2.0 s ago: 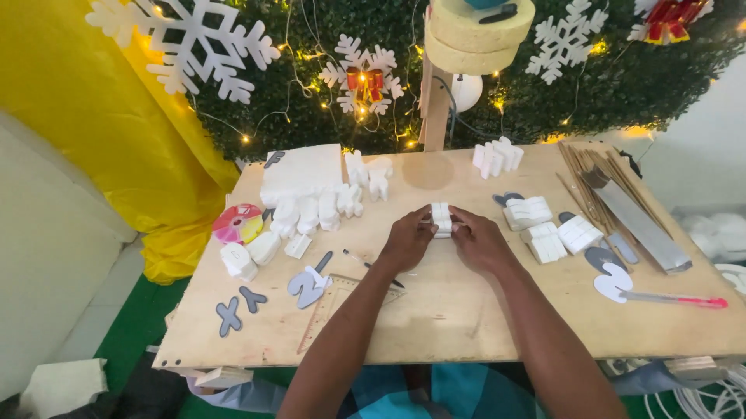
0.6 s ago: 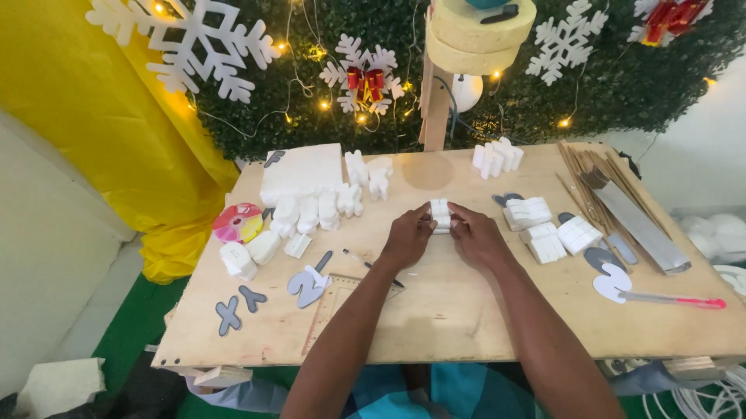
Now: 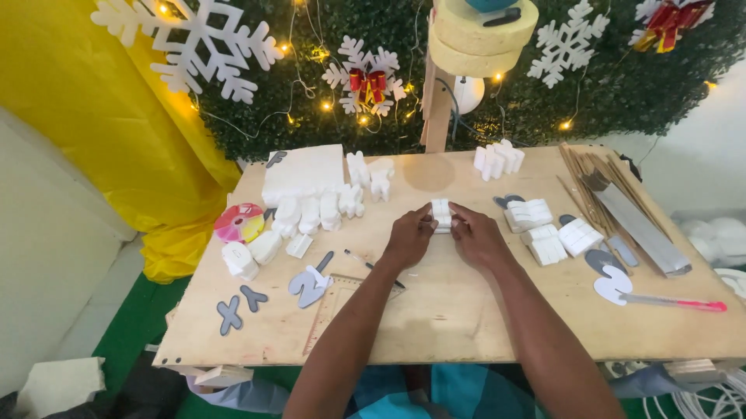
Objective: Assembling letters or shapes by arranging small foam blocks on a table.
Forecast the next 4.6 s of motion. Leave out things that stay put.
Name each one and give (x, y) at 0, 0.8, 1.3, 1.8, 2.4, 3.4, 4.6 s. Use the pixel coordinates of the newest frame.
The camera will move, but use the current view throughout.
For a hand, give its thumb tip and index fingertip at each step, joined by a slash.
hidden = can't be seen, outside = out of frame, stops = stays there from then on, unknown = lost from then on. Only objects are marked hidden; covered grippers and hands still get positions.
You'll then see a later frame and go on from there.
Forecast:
right hand: (460, 221)/(452, 206) (460, 218)/(453, 202) (459, 217)/(453, 202) (459, 217)/(451, 201) (457, 214)/(451, 199) (456, 212)/(448, 196) (452, 207)/(446, 195)

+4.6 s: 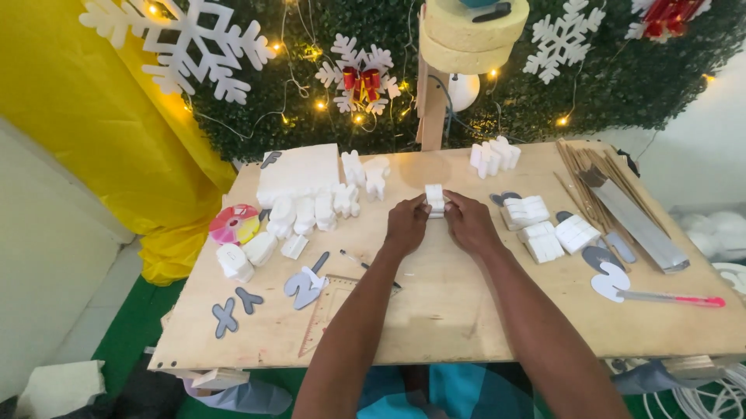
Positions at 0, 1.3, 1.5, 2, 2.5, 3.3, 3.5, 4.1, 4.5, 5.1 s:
white foam letter X: (430, 200) (430, 197) (430, 197) (429, 196) (420, 192) (416, 193) (413, 196) (423, 227) (430, 245) (426, 279)
white foam letter X: (438, 200) (438, 197) (438, 197) (438, 196) (436, 193) (449, 195) (449, 200) (456, 204) (458, 224) (442, 269)
left hand: (430, 207)/(426, 195) (426, 204)/(424, 202) (427, 204)/(424, 202) (426, 203)/(423, 202) (414, 203)/(410, 194) (410, 201)/(407, 198) (409, 204)/(405, 200) (410, 242)/(413, 231) (420, 259)/(421, 249) (426, 254)/(412, 272)
right hand: (452, 204)/(445, 192) (450, 199)/(443, 196) (449, 198)/(442, 196) (449, 197)/(444, 196) (458, 199)/(454, 187) (464, 199)/(460, 195) (462, 201)/(462, 193) (464, 213)/(465, 207) (469, 238)/(468, 231) (438, 291)/(447, 281)

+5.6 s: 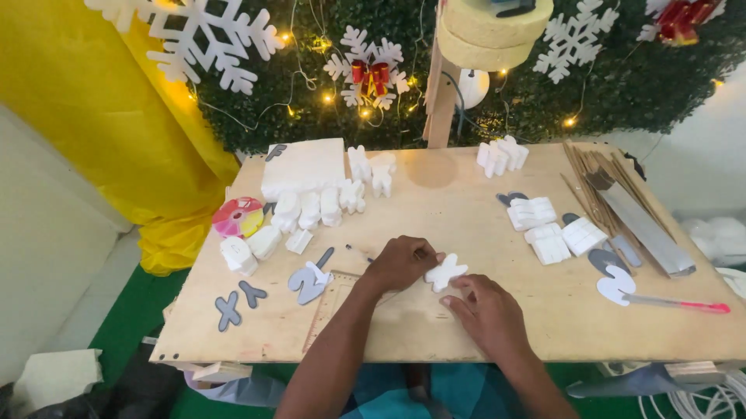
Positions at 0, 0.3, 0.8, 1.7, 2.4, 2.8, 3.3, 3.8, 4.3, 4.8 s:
white foam letter X: (443, 279) (443, 278) (444, 272) (436, 259) hidden hidden hidden (345, 149) (352, 158) (355, 163)
white foam letter X: (446, 270) (446, 270) (447, 262) (440, 251) hidden hidden hidden (348, 142) (358, 155) (361, 160)
left hand: (443, 257)/(435, 266) (446, 263)/(437, 269) (452, 269)/(437, 257) (440, 279)/(434, 249) (399, 179)/(380, 166) (395, 187)/(377, 166) (389, 172)/(379, 158) (356, 152)/(344, 151) (352, 147)/(343, 150) (413, 207)/(415, 204)
right hand: (445, 299)/(453, 284) (439, 299)/(450, 282) (447, 292)/(452, 282) (468, 289)/(466, 285) stops

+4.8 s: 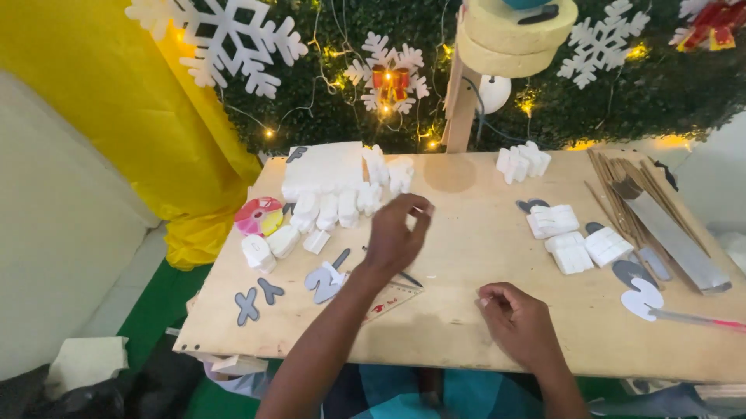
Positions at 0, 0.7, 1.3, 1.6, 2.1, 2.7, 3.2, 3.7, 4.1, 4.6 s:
thick white foam block with pen lines: (570, 253) (570, 253) (570, 253) (559, 245) (551, 244) (480, 267) (480, 265) (477, 268) (473, 267) (470, 267)
left hand: (428, 211)/(431, 208) (461, 273)/(470, 269) (450, 260)/(455, 256) (446, 258)/(450, 255) (441, 257)/(448, 252) (438, 250)/(443, 244) (461, 260)/(463, 238) (452, 262)/(458, 251) (448, 262)/(455, 255) (446, 263)/(453, 257)
right hand: (484, 301)/(480, 296) (484, 298)/(475, 292) (521, 280)/(513, 269) (560, 251)/(567, 234) (551, 257)/(561, 233) (508, 279)/(497, 253) (502, 298)/(493, 289) (496, 294)/(495, 266) (493, 294)/(489, 263) (487, 285)/(478, 252)

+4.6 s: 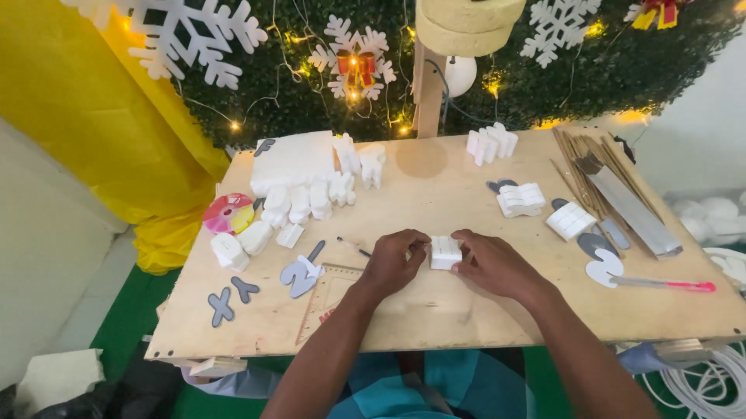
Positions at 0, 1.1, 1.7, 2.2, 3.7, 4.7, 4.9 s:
thick white foam block with pen lines: (445, 251) (438, 238) (435, 235) (434, 235) (431, 226) (429, 211) (429, 207)
left hand: (421, 249)/(428, 242) (424, 253)/(424, 232) (417, 247)/(421, 230) (417, 248)/(421, 233) (415, 240)/(412, 216) (423, 230)/(416, 206) (421, 227)/(416, 206)
right hand: (462, 268)/(453, 235) (455, 256)/(449, 233) (454, 250)/(447, 236) (454, 247)/(446, 233) (451, 240)/(446, 225) (445, 231)/(444, 220) (447, 229)/(445, 219)

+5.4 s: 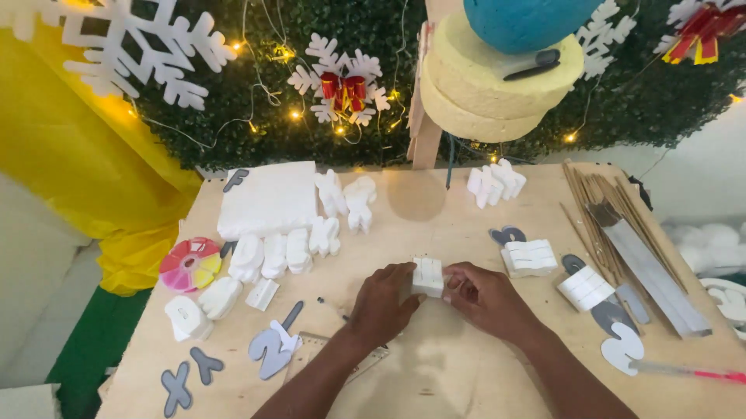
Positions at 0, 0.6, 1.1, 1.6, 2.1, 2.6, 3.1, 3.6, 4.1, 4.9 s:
left hand: (416, 297)/(413, 268) (423, 289)/(416, 270) (420, 292)/(415, 268) (418, 290)/(416, 268) (416, 284)/(415, 263) stops
right hand: (451, 299)/(445, 275) (447, 293)/(441, 277) (445, 294)/(441, 276) (444, 291)/(439, 277) (445, 287)/(440, 271) (444, 283)/(440, 268) (444, 284)/(440, 267) (444, 282)/(439, 267) (453, 279)/(438, 268) (446, 275)/(436, 268)

